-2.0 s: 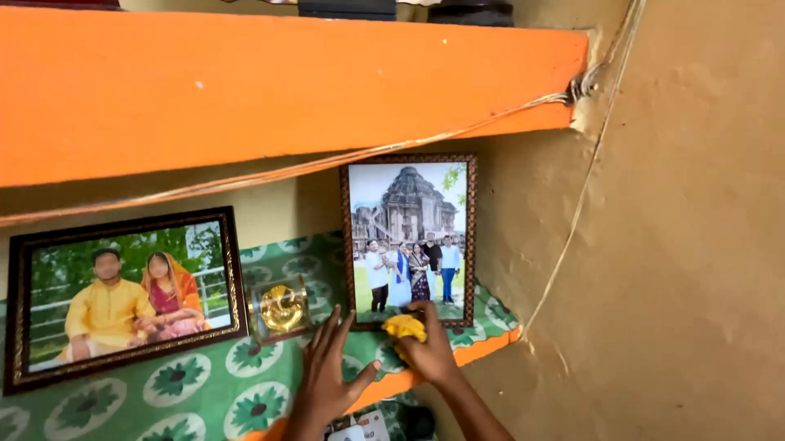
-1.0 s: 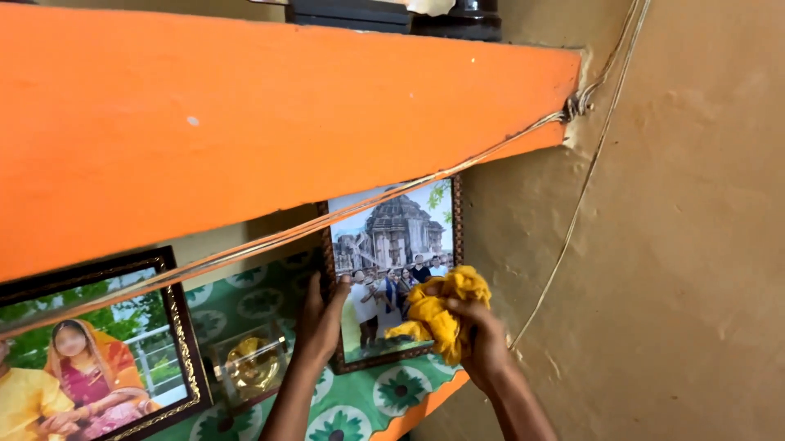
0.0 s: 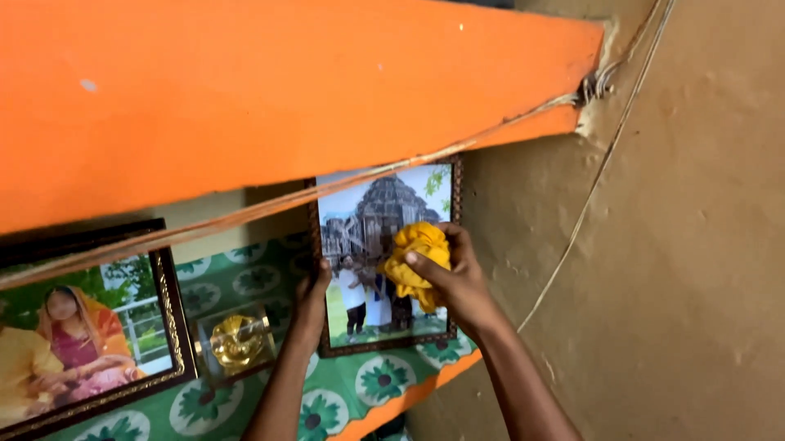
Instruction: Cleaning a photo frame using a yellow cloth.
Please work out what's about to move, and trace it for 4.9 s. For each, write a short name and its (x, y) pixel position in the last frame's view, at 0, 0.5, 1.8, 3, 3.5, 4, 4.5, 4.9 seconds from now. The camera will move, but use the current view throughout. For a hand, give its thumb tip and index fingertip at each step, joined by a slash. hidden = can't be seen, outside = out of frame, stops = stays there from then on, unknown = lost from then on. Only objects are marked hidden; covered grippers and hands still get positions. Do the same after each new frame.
yellow cloth: (416, 260) (402, 290) (476, 306) (465, 404) outside outside outside outside
brown framed group photo with temple: (385, 255) (392, 264) (377, 283) (346, 406) outside outside outside outside
left hand: (325, 266)/(335, 272) (332, 270)/(337, 275) (314, 272)/(322, 268) outside/(194, 399) outside unknown
right hand: (413, 256)/(430, 229) (388, 314)/(410, 259) (460, 319)/(474, 275) (441, 386)/(439, 379) outside outside outside outside

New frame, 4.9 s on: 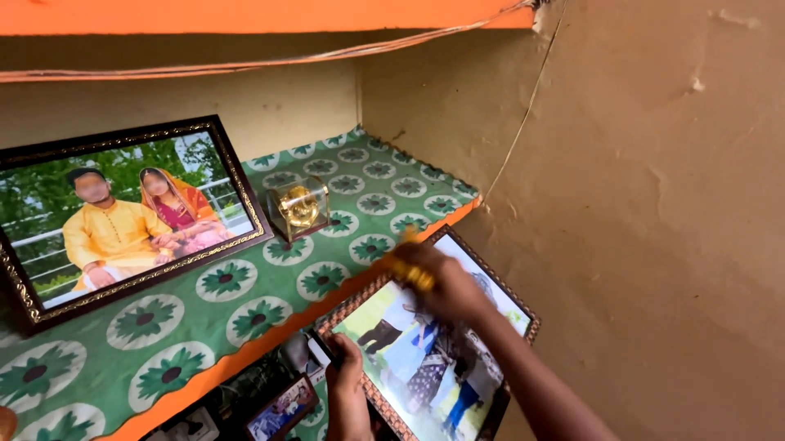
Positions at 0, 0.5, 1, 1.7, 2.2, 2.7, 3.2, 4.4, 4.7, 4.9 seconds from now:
yellow cloth: (411, 268) (388, 275) (341, 301) (375, 272) (376, 275) (332, 334) (370, 297) (363, 301) (394, 259) (398, 267)
brown framed group photo with temple: (428, 343) (418, 344) (418, 344) (408, 356) (406, 352) (394, 347) (400, 346) (403, 351) (399, 348) (422, 343)
left hand: (345, 339)/(340, 334) (332, 331)/(340, 322) (320, 331)/(322, 316) (313, 329)/(315, 322) (312, 327)/(324, 326) (304, 331)/(315, 316) (304, 334)/(314, 325) (319, 333)/(326, 324) (323, 322)/(329, 310) (338, 308)/(340, 293)
right hand: (404, 290)/(386, 265) (385, 292)/(367, 263) (357, 321)/(318, 304) (384, 283)/(365, 269) (381, 294)/(357, 270) (347, 354)/(319, 327) (376, 327)/(353, 301) (379, 307)/(357, 274) (396, 275)/(378, 251) (400, 277)/(383, 254)

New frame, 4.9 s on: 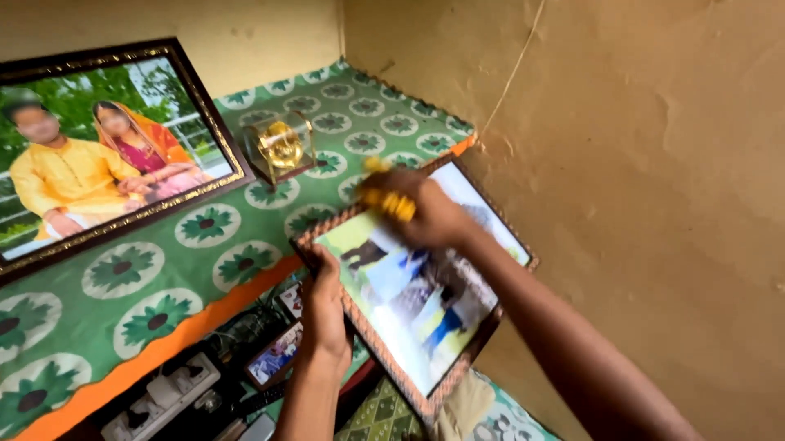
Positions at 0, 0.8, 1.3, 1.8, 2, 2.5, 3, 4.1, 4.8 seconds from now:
yellow cloth: (388, 198) (436, 156) (439, 180) (429, 180) (471, 168) (415, 182) (358, 198) (467, 169) (395, 204)
brown framed group photo with temple: (415, 277) (439, 236) (458, 262) (456, 277) (441, 284) (445, 279) (445, 279) (437, 275) (439, 240)
left hand: (323, 242)/(326, 229) (356, 207)/(368, 190) (383, 233)/(380, 216) (384, 241)/(369, 223) (375, 246)/(376, 247) (372, 244)/(381, 257) (378, 240)/(389, 244) (364, 238)/(366, 230) (366, 211)/(358, 195)
right hand: (389, 209)/(371, 185) (433, 175)/(441, 142) (440, 208)/(431, 187) (441, 214)/(432, 187) (454, 198)/(445, 181) (436, 205)/(418, 186) (383, 223)/(365, 204) (453, 205)/(444, 187) (410, 246)/(396, 224)

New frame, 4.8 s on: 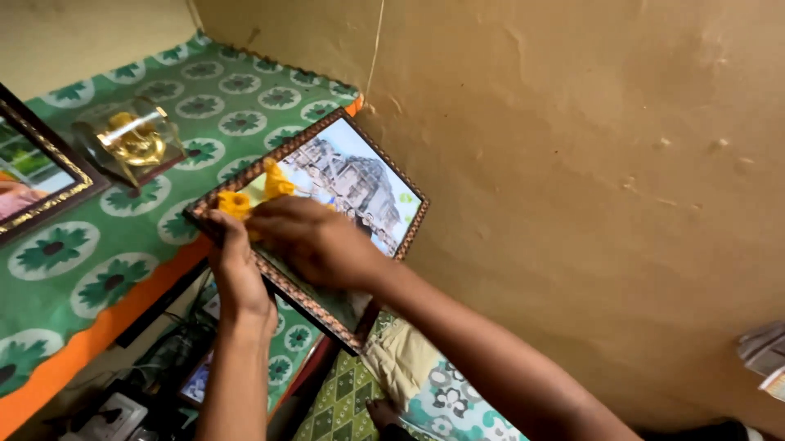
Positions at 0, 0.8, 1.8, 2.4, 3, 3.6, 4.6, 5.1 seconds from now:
yellow cloth: (251, 196) (212, 183) (280, 162) (262, 169) (251, 198) (365, 143) (365, 146) (339, 170)
brown framed group photo with temple: (319, 223) (317, 236) (328, 267) (324, 272) (334, 262) (341, 277) (354, 263) (349, 259)
left hand: (219, 211)/(220, 194) (215, 227)/(216, 210) (240, 240)/(256, 273) (243, 247)/(264, 264) (243, 258)/(261, 259) (257, 276)/(265, 279) (276, 251)/(290, 253) (263, 251)/(274, 246)
right hand: (282, 237)/(258, 217) (256, 205)/(238, 187) (295, 191)/(275, 182) (297, 203)/(273, 191) (299, 234)/(269, 216) (358, 178)/(346, 161) (361, 185)/(349, 165) (346, 204)/(330, 185)

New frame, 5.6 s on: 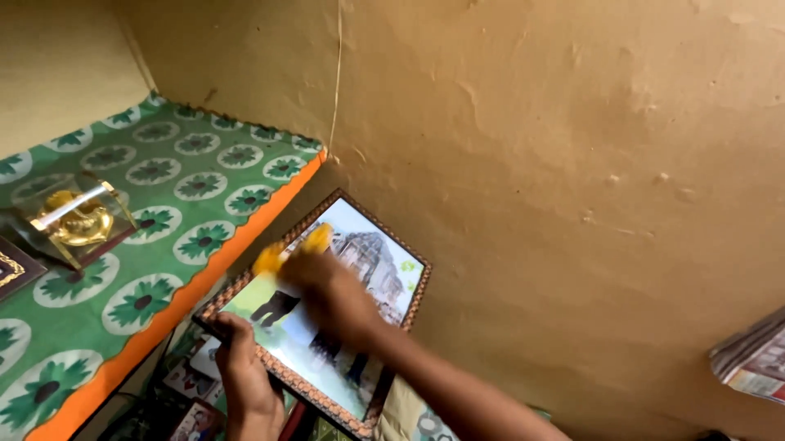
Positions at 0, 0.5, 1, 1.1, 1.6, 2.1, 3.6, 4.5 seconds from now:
yellow cloth: (292, 251) (306, 243) (307, 258) (302, 288) (381, 188) (388, 233) (384, 225) (343, 249)
brown framed group photo with temple: (324, 311) (336, 307) (340, 308) (341, 309) (342, 311) (334, 310) (349, 314) (343, 316)
left hand: (231, 318)/(244, 307) (245, 308)/(268, 313) (244, 308)/(267, 309) (241, 310)/(264, 310) (244, 311)/(249, 308) (234, 315)/(240, 311) (247, 315)/(249, 310) (244, 318)/(244, 315)
right hand: (315, 285)/(297, 273) (335, 285)/(313, 267) (330, 294)/(308, 279) (335, 307)/(309, 296) (376, 227)/(364, 217) (401, 213)/(392, 192) (397, 233)/(381, 216) (348, 269)/(340, 252)

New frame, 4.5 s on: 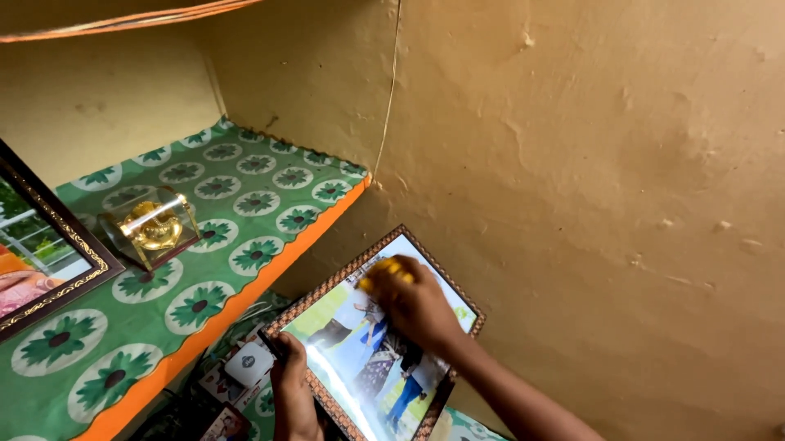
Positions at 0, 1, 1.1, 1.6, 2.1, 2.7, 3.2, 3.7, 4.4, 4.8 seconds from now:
yellow cloth: (384, 274) (387, 263) (412, 240) (377, 261) (408, 237) (367, 287) (391, 259) (417, 239) (399, 260) (371, 338)
brown framed group photo with temple: (378, 341) (386, 335) (385, 336) (384, 337) (378, 337) (376, 338) (378, 344) (378, 339) (368, 336) (358, 333)
left hand: (287, 332)/(284, 330) (289, 325)/(285, 323) (291, 324)/(289, 318) (293, 319)/(293, 318) (282, 324)/(298, 319) (284, 325)/(285, 323) (287, 330)/(286, 327) (281, 328)/(273, 327) (271, 326)/(270, 324) (257, 326)/(258, 330)
right hand: (387, 294)/(381, 277) (391, 287)/(384, 259) (401, 261)/(410, 229) (376, 282)/(370, 251) (402, 256)/(400, 232) (376, 304)/(367, 278) (390, 275)/(390, 255) (411, 255)/(413, 232) (397, 277)/(400, 252) (387, 354)/(375, 318)

